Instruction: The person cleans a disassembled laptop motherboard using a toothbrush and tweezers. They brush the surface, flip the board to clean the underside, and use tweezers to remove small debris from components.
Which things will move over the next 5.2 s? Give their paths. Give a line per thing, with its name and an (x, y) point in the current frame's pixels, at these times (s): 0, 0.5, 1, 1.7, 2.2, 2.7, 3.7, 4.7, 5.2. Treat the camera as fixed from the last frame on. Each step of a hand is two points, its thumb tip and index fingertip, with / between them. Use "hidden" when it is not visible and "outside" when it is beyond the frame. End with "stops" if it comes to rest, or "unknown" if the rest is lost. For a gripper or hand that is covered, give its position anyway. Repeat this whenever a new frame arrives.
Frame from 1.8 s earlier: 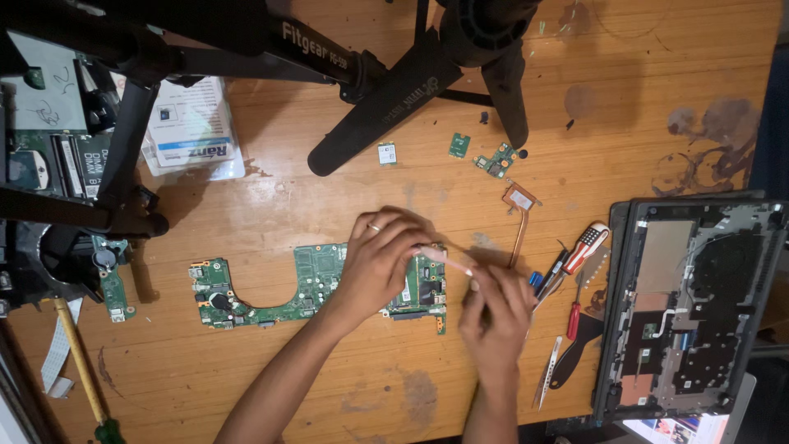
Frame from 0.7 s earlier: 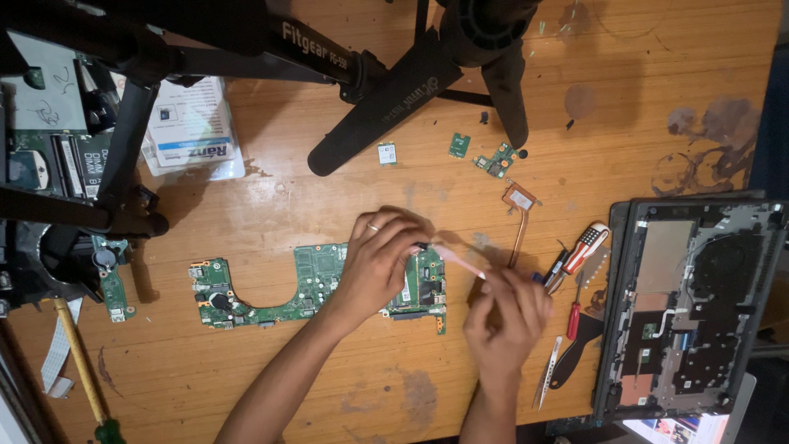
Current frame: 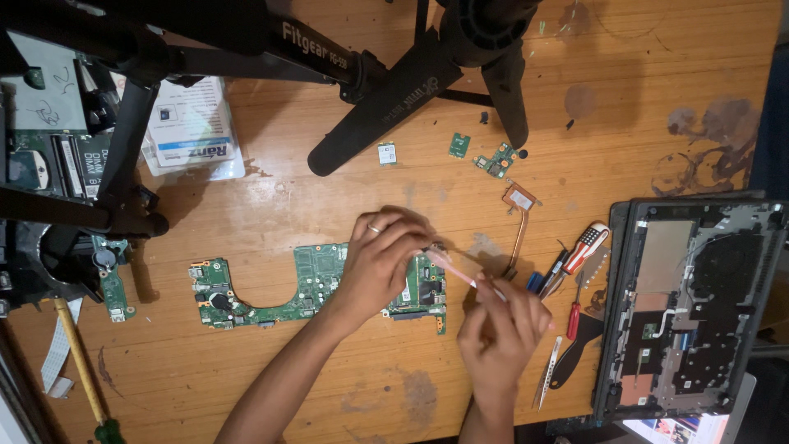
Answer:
pink and white toothbrush: (485, 290) (487, 288) (487, 290) (474, 284) (474, 281) (468, 279) (467, 277) (466, 279) (476, 281)
right hand: (486, 305)/(481, 283) (487, 302)/(481, 283) (487, 304)/(483, 285) (478, 297)/(473, 271) (476, 288)/(473, 267) (470, 289)/(467, 266) (473, 286)/(464, 266) (470, 286)/(464, 268) (478, 290)/(474, 272)

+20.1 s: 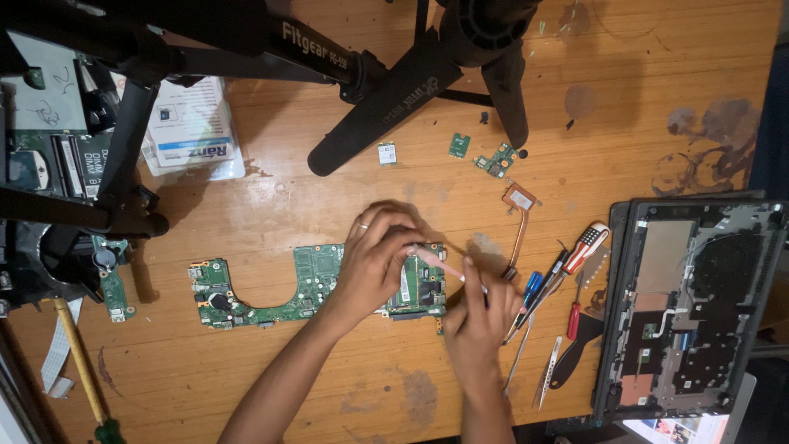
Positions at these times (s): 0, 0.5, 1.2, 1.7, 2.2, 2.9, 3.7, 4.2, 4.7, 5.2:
pink and white toothbrush: (470, 281) (464, 275) (470, 281) (471, 278) (464, 277) (470, 281) (533, 302) (492, 320) (524, 368) (470, 350)
left hand: (412, 249)/(418, 240) (409, 250)/(417, 240) (411, 250)/(419, 240) (410, 249)/(417, 240) (409, 249)/(419, 240) (411, 250)/(418, 241) (383, 281)/(391, 263) (346, 352)/(342, 320) (400, 351)/(397, 296) (408, 346)/(403, 284)
right hand: (473, 299)/(470, 260) (466, 299)/(462, 255) (472, 299)/(469, 258) (473, 297)/(468, 256) (466, 296)/(459, 257) (475, 294)/(470, 262) (526, 307)/(534, 280) (485, 327)/(524, 299) (534, 401)/(515, 361) (469, 340)/(461, 322)

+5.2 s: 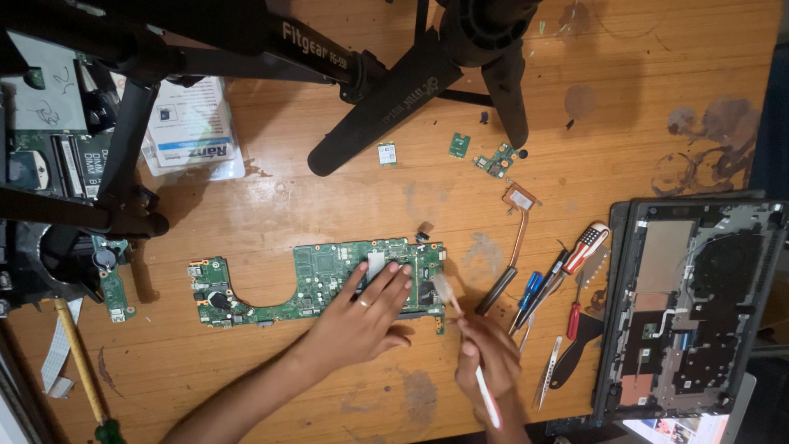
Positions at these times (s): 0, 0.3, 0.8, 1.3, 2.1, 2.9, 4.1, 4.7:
pink and white toothbrush: (470, 349) (445, 337) (450, 344) (434, 329) (428, 335) (427, 329) (445, 341) (513, 325)
right hand: (469, 340)/(461, 322) (440, 328)/(446, 316) (437, 332)/(443, 318) (424, 324)/(426, 305) (417, 331)/(418, 317) (415, 326)/(417, 318) (440, 324)/(439, 326) (505, 333)/(502, 321)

